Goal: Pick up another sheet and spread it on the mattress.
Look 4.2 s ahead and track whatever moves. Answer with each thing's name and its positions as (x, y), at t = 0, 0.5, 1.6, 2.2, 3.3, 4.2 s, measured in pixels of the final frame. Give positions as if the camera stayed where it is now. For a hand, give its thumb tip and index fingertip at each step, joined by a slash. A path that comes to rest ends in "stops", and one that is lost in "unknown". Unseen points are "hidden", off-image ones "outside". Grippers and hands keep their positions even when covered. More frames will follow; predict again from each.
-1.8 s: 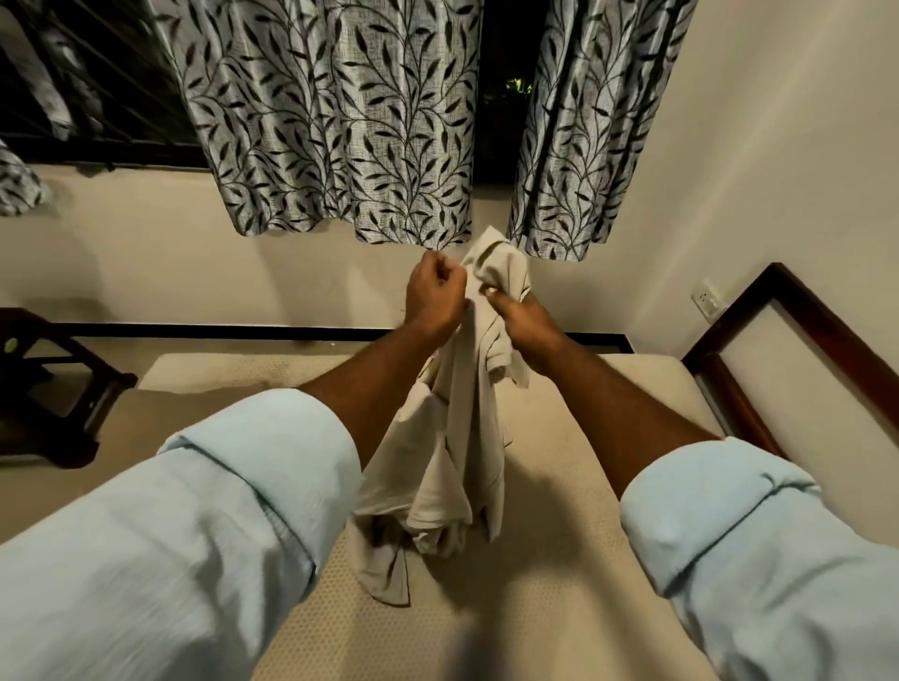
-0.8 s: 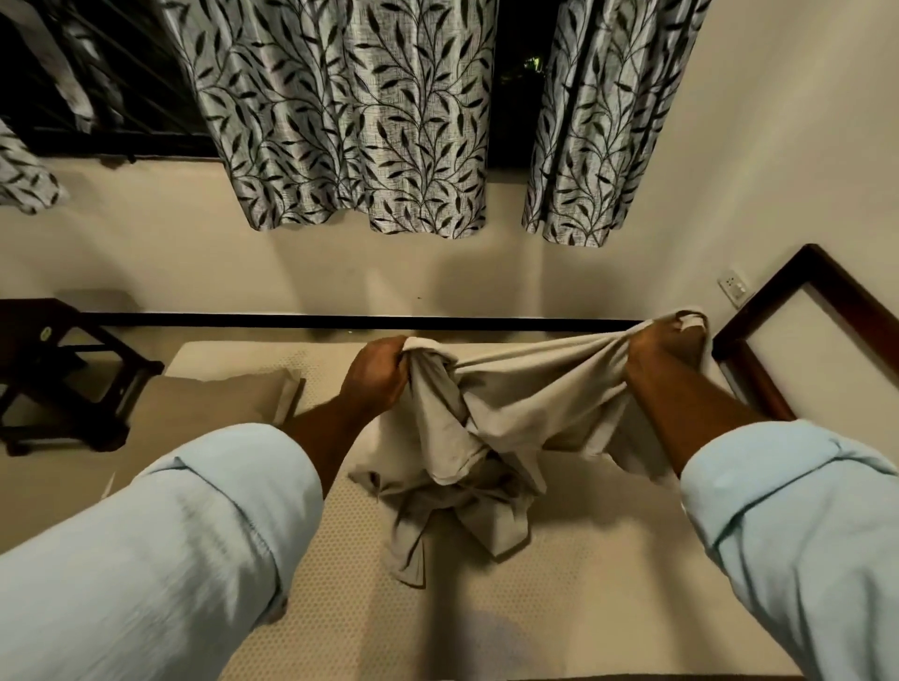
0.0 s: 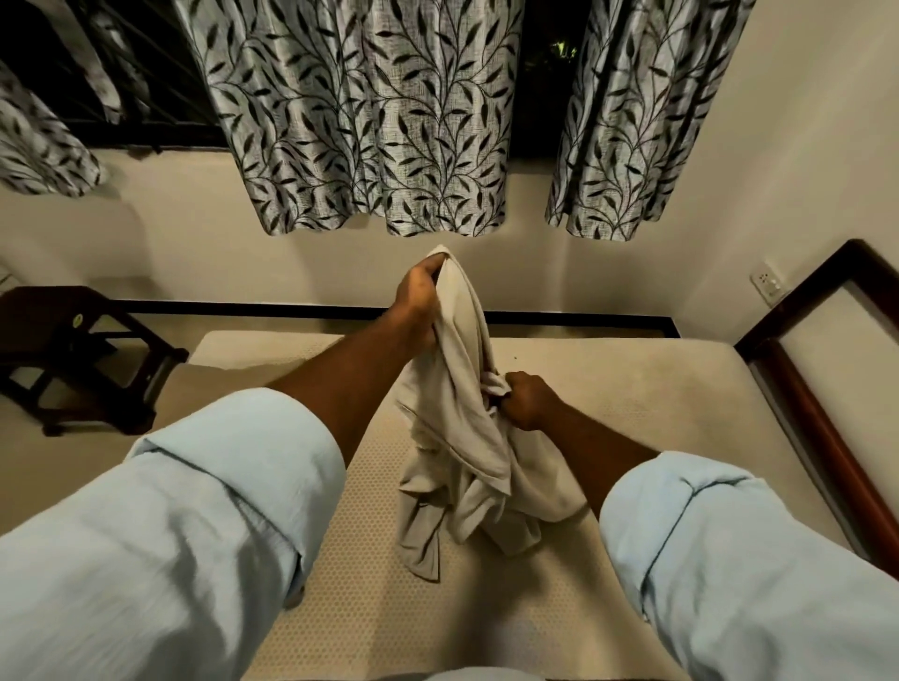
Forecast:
light grey bed sheet: (461, 428) (479, 426) (474, 426) (484, 439) (472, 446) (475, 436)
left hand: (443, 256)/(461, 278) (346, 336)/(310, 341) (477, 276)/(491, 298) (493, 368)/(457, 349) (478, 305)/(485, 336) (411, 338)/(397, 363)
right hand: (491, 400)/(500, 388) (580, 347)/(570, 344) (513, 371)/(509, 370) (493, 287)/(482, 298) (503, 385)/(498, 391) (548, 317)/(537, 327)

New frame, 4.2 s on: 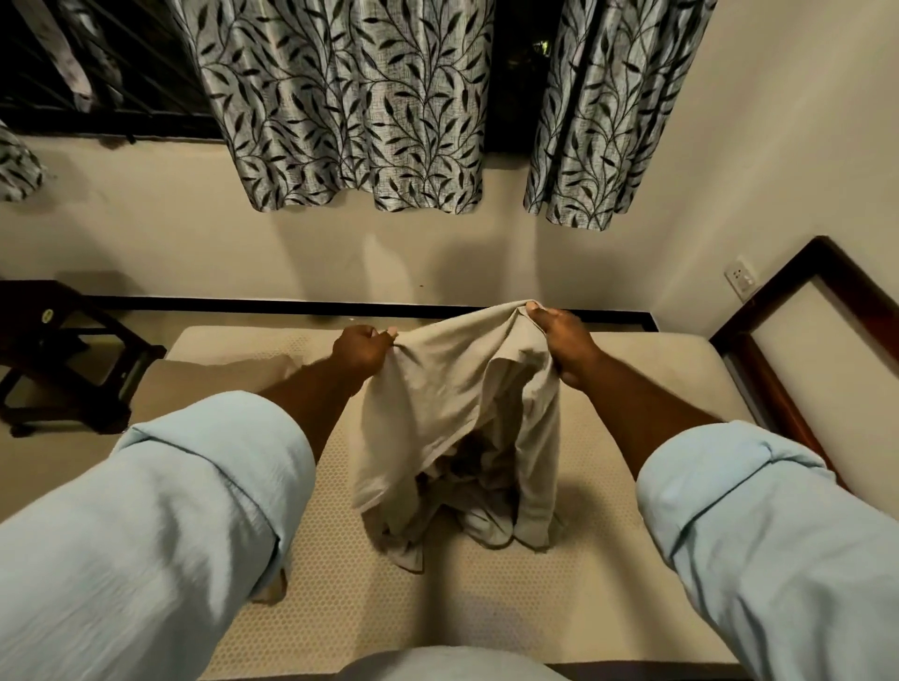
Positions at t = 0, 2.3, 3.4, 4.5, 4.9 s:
light grey bed sheet: (457, 421) (476, 417) (519, 415) (767, 387) (807, 430)
left hand: (393, 327)/(379, 351) (398, 332)/(397, 332) (594, 227)/(607, 243) (725, 246)/(744, 246) (780, 321)/(770, 320)
right hand: (527, 305)/(516, 315) (628, 320)/(621, 309) (574, 401)/(576, 383) outside outside

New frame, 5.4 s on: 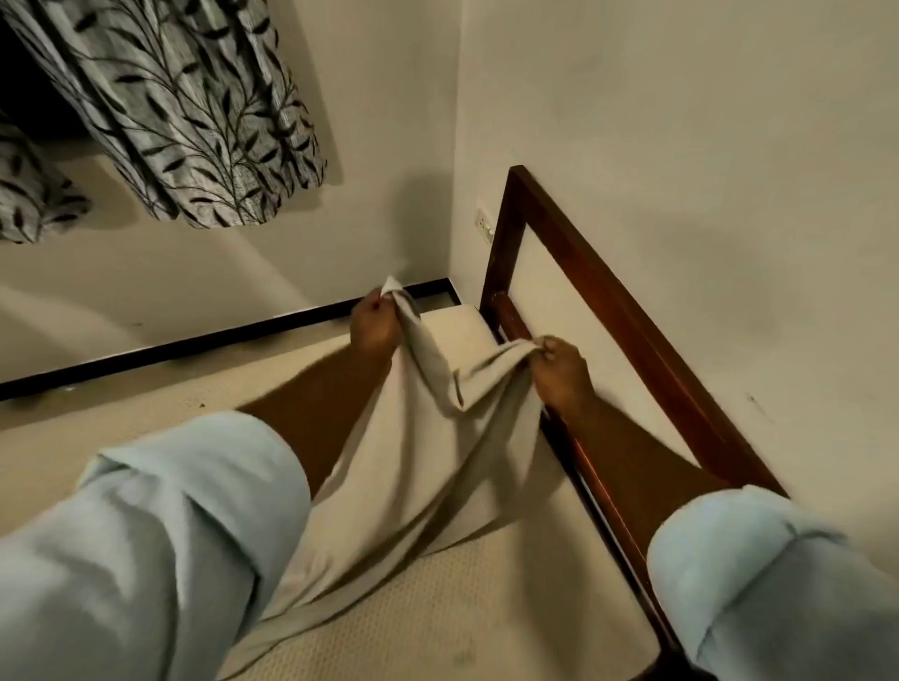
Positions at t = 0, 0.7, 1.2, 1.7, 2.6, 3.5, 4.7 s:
light grey bed sheet: (421, 470) (314, 463) (326, 472) (310, 471) (312, 474) (314, 469) (315, 480)
left hand: (394, 302)/(400, 298) (401, 524)/(402, 515) (383, 512)/(387, 511) (309, 492)/(307, 500) (351, 490)/(340, 495) (388, 483)/(406, 501) (380, 503)/(382, 518)
right hand: (529, 356)/(523, 349) (461, 498)/(462, 496) (444, 542)/(445, 538) (408, 507)/(405, 512) (503, 446)/(493, 446) (405, 513)/(397, 511) (493, 499)/(489, 490)

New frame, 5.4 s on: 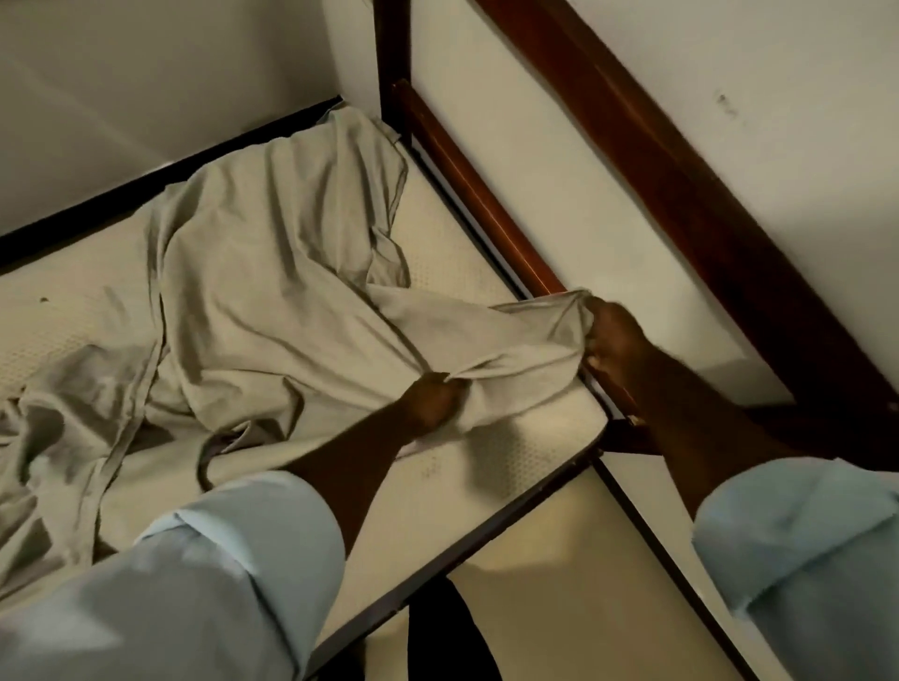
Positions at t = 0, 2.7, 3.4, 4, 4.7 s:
light grey bed sheet: (253, 344) (287, 369) (279, 338) (312, 315) (341, 341)
left hand: (467, 383)/(465, 390) (421, 506)/(401, 515) (412, 339)/(411, 320) (479, 342)/(475, 341) (537, 429)/(536, 422)
right hand: (579, 298)/(567, 316) (508, 401)/(515, 384) (438, 335)/(442, 328) (505, 347)/(528, 322) (595, 453)/(604, 429)

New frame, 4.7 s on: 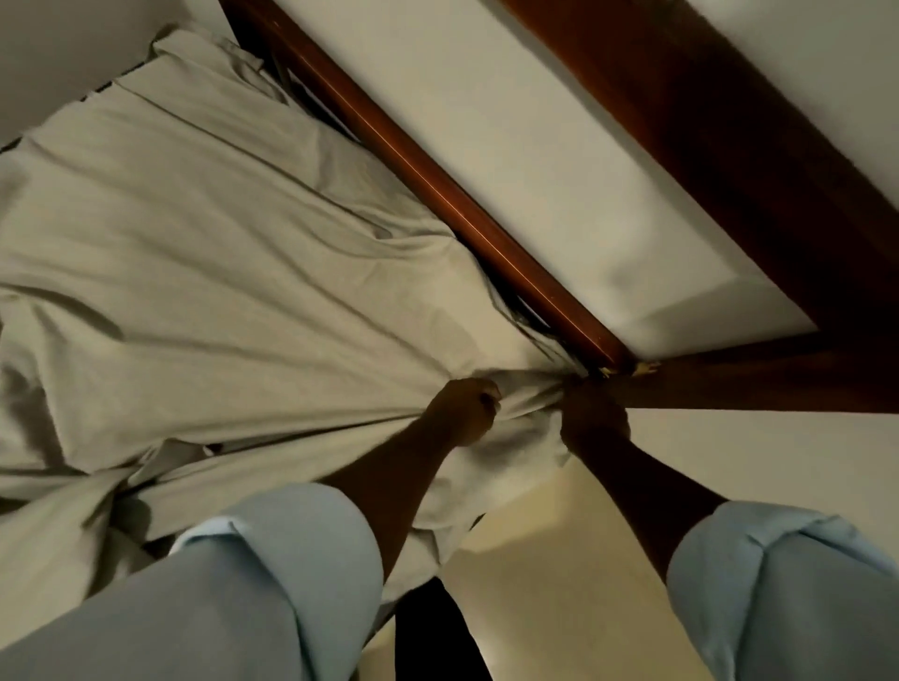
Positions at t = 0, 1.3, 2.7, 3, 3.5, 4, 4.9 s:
light grey bed sheet: (225, 344) (145, 404) outside outside outside outside outside
left hand: (493, 405)/(492, 395) outside outside outside outside outside outside
right hand: (567, 418)/(574, 387) (71, 623)/(54, 591) outside outside outside outside outside

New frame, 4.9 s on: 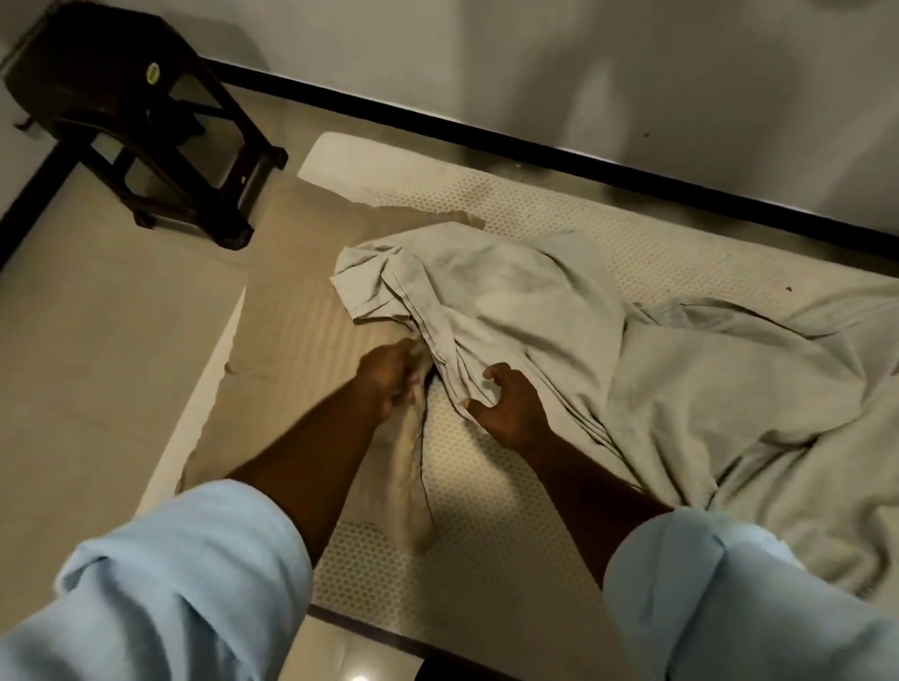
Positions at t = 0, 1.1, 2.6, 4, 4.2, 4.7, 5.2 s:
light grey bed sheet: (653, 379) (632, 390) (562, 397) (581, 457) (597, 460) (622, 514) (565, 608)
left hand: (420, 339)/(422, 358) (452, 413)/(458, 413) (198, 436)/(234, 432) (365, 491)/(419, 477) (400, 504)/(419, 494) (365, 536)/(376, 523) (203, 597)/(239, 578)
right hand: (461, 401)/(484, 381) (472, 401)/(476, 394) (445, 393)/(440, 405) (327, 401)/(313, 409) (348, 428)/(362, 426) (434, 616)/(467, 561) (363, 678)/(374, 643)

